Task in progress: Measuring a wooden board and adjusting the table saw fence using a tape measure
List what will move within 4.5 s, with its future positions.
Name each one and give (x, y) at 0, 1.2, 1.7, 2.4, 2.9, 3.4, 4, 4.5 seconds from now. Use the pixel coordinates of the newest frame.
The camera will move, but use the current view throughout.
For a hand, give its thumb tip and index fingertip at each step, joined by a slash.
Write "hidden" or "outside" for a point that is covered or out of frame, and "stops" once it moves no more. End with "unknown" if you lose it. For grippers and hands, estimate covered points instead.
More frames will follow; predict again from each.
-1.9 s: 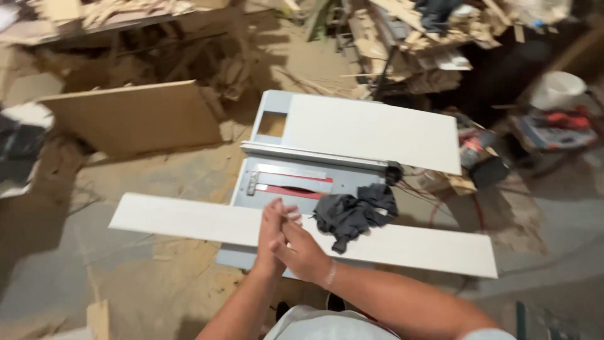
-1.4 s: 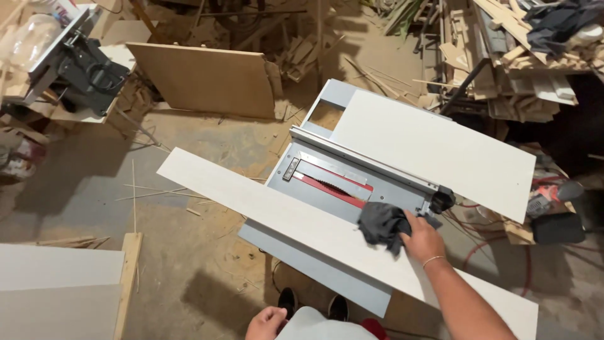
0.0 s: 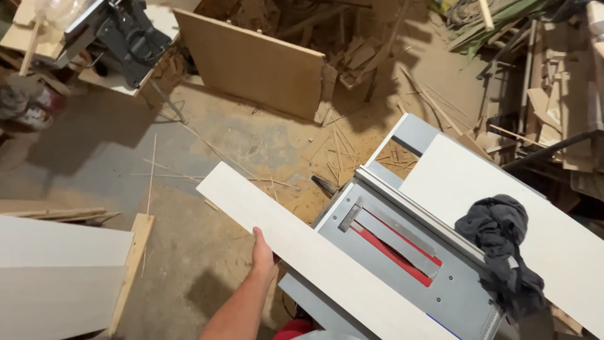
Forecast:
pair of narrow white boards: (326, 264) outside outside outside outside outside outside outside
left hand: (256, 225)/(271, 231) outside outside outside outside outside outside outside

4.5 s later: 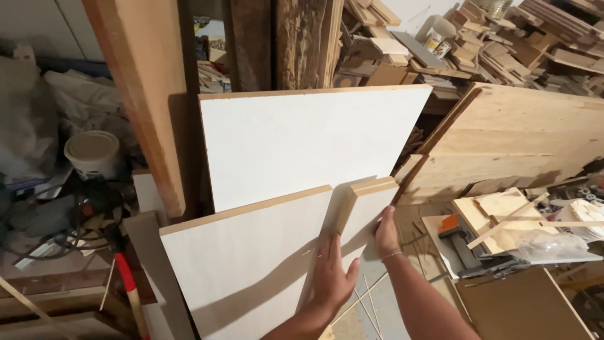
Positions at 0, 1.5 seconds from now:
pair of narrow white boards: (351, 236) (345, 257)
left hand: (357, 259)/(336, 236) (267, 235)/(257, 232)
right hand: (392, 209)/(377, 213) (414, 260)/(401, 262)

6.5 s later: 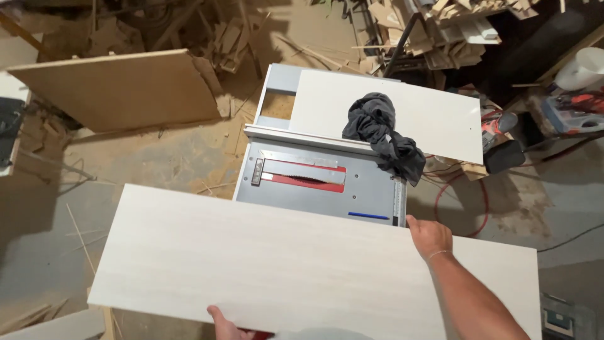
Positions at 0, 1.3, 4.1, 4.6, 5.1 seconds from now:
wide whitewashed board: (316, 274) (331, 269) (294, 252) stops
left hand: (209, 305)/(237, 296) (218, 289)/(236, 295) unknown
right hand: (410, 217)/(419, 237) (383, 213)/(390, 209) outside outside outside

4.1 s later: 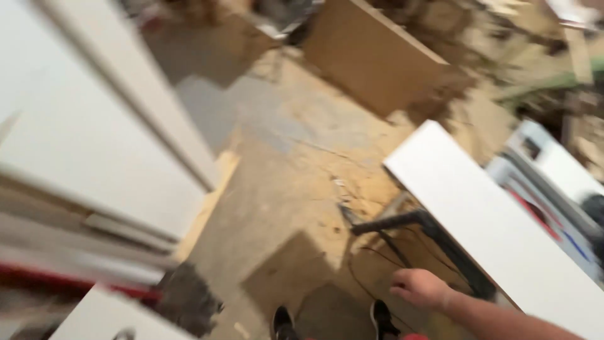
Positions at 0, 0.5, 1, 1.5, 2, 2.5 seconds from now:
yellow and black tape measure: hidden hidden (450, 317) (544, 327) (544, 292) (569, 321)
right hand: (390, 290)/(397, 289) (394, 327)/(388, 302) (507, 336)/(482, 302) (578, 332)/(566, 319) (552, 296)/(532, 282) (548, 311)/(545, 312)

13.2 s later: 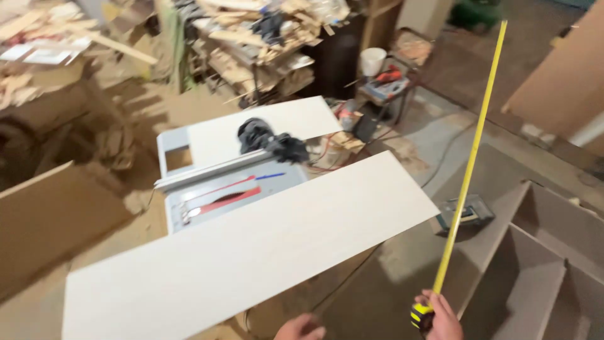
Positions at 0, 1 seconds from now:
yellow and black tape measure: (422, 316) (431, 249)
left hand: (326, 328)/(317, 317) (144, 236)/(140, 230)
right hand: (432, 294)/(425, 291) (406, 248)/(413, 256)

